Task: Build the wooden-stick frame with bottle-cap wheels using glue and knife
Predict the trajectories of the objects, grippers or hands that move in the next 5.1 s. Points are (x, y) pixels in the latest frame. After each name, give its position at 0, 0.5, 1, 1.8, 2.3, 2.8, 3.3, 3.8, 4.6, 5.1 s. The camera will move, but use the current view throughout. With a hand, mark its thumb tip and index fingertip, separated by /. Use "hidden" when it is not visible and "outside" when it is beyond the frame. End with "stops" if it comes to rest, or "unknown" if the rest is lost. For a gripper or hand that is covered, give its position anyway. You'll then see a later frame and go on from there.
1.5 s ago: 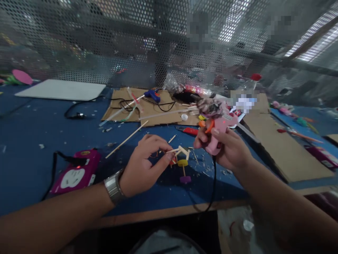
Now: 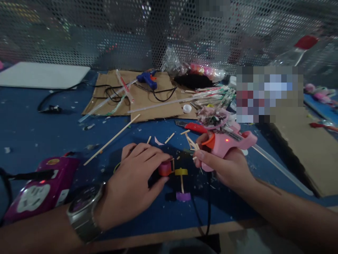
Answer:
pink hot glue gun: (223, 137) (213, 141) (212, 142) (215, 146) (214, 143) (210, 141) (208, 141) (209, 141) (212, 139) (209, 140)
small wooden stick frame: (191, 142) (182, 156) (184, 164) (186, 166) (186, 165) (185, 165) (183, 167) (184, 166) (188, 141) (178, 157)
pink and orange bottle-cap wheel with stick fork: (166, 167) (166, 163) (169, 166) (170, 167) (169, 168) (169, 168) (167, 169) (166, 168) (161, 156) (160, 157)
left hand: (165, 174)/(171, 162) (164, 170)/(171, 159) (169, 174)/(174, 162) (170, 175)/(176, 160) (170, 174)/(175, 159) (171, 176)/(177, 160) (175, 177)/(176, 160) (173, 175)/(175, 159) (166, 165)/(169, 146) (165, 165)/(166, 146)
right hand: (193, 150)/(195, 149) (185, 163)/(190, 161) (183, 169)/(187, 163) (183, 176)/(187, 165) (188, 165)/(188, 160) (190, 165)/(188, 160) (187, 168)/(185, 164) (187, 167)/(187, 160) (190, 152)/(189, 157) (189, 156)/(191, 161)

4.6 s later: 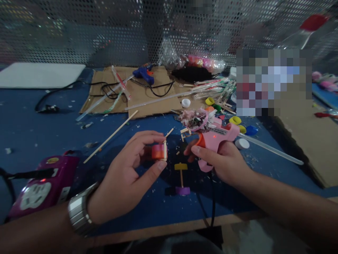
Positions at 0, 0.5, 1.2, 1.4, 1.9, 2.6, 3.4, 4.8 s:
pink hot glue gun: (211, 133) (208, 134) (209, 146) (211, 147) (214, 147) (215, 148) (215, 148) (211, 144)
small wooden stick frame: (186, 135) (173, 153) stops
pink and orange bottle-cap wheel with stick fork: (158, 152) (158, 153) (149, 145) (150, 146) (151, 149) (151, 150) (149, 144) (149, 147)
left hand: (163, 161)/(166, 142) (163, 161)/(163, 141) (157, 153)/(153, 133) (156, 156)/(155, 135) (158, 160)/(157, 140) (159, 162)/(158, 141) (157, 153)/(155, 133) (157, 156)/(154, 135)
right hand: (188, 147)/(187, 152) (187, 151)/(190, 155) (204, 159)/(198, 167) (198, 165)/(202, 177) (194, 166)/(196, 168) (192, 167)/(198, 173) (199, 166)/(201, 175) (200, 160)/(199, 158)

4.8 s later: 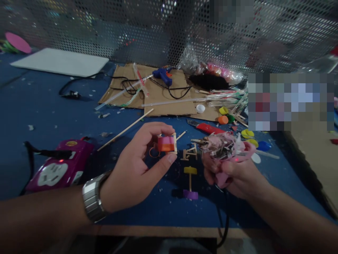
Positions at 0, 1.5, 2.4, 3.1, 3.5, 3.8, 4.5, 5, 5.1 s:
pink hot glue gun: (229, 151) (224, 155) stops
pink and orange bottle-cap wheel with stick fork: (167, 144) (169, 148) (170, 149) stops
left hand: (173, 154)/(174, 133) (173, 160)/(178, 140) (176, 162)/(178, 141) stops
right hand: (219, 165)/(212, 163) (201, 168)/(202, 172) (202, 171)/(204, 172) (203, 170)/(204, 172) (202, 169)/(205, 173) (202, 170)/(202, 172) (202, 170)/(194, 169) (202, 170)/(194, 170) (202, 171)/(197, 172)

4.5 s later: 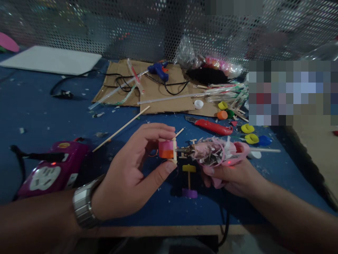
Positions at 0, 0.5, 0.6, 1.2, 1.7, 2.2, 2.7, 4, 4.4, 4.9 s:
pink hot glue gun: (222, 153) (222, 153) (222, 154) (222, 155) (223, 156) (235, 140) (223, 131) (229, 125) (222, 136) (228, 142)
small wooden stick frame: (185, 154) (185, 154) (185, 154) (185, 154) (185, 154) (185, 154) (185, 154) (204, 140) (200, 150) (198, 160)
pink and orange bottle-cap wheel with stick fork: (167, 150) (167, 150) (167, 150) (167, 150) (165, 149) (162, 141) (165, 146) (166, 155) (172, 155) (172, 157)
left hand: (170, 161)/(175, 140) (171, 162)/(176, 141) (171, 162)/(175, 140) (171, 163)/(173, 141) (172, 161)/(171, 141) (170, 152)/(167, 128) (171, 157)/(173, 136) (168, 165)/(175, 146) (174, 165)/(180, 148) (180, 167)/(180, 154)
right hand: (200, 169)/(193, 167) (200, 169)/(193, 168) (201, 169)/(195, 170) (199, 170)/(190, 163) (195, 171)/(187, 157) (208, 150)/(211, 146) (197, 143)/(191, 138) (194, 141)/(197, 138) (193, 151)/(191, 150) (187, 159)/(190, 155)

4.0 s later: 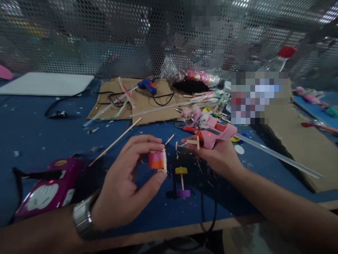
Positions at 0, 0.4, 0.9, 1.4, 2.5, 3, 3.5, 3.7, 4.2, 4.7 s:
pink hot glue gun: (210, 128) (205, 138) (208, 143) (209, 144) (214, 148) stops
small wooden stick frame: (188, 143) (185, 152) (182, 161) (182, 162) (184, 164) stops
pink and orange bottle-cap wheel with stick fork: (157, 160) (163, 160) (164, 162) (166, 164) stops
left hand: (160, 169)/(164, 151) (166, 169)/(170, 153) (171, 170)/(170, 158) (172, 174)/(171, 159) (173, 174)/(175, 158) stops
right hand: (183, 146)/(186, 142) (182, 154)/(182, 154) (176, 162)/(180, 158) (173, 165)/(179, 168) (182, 166)/(179, 162) stops

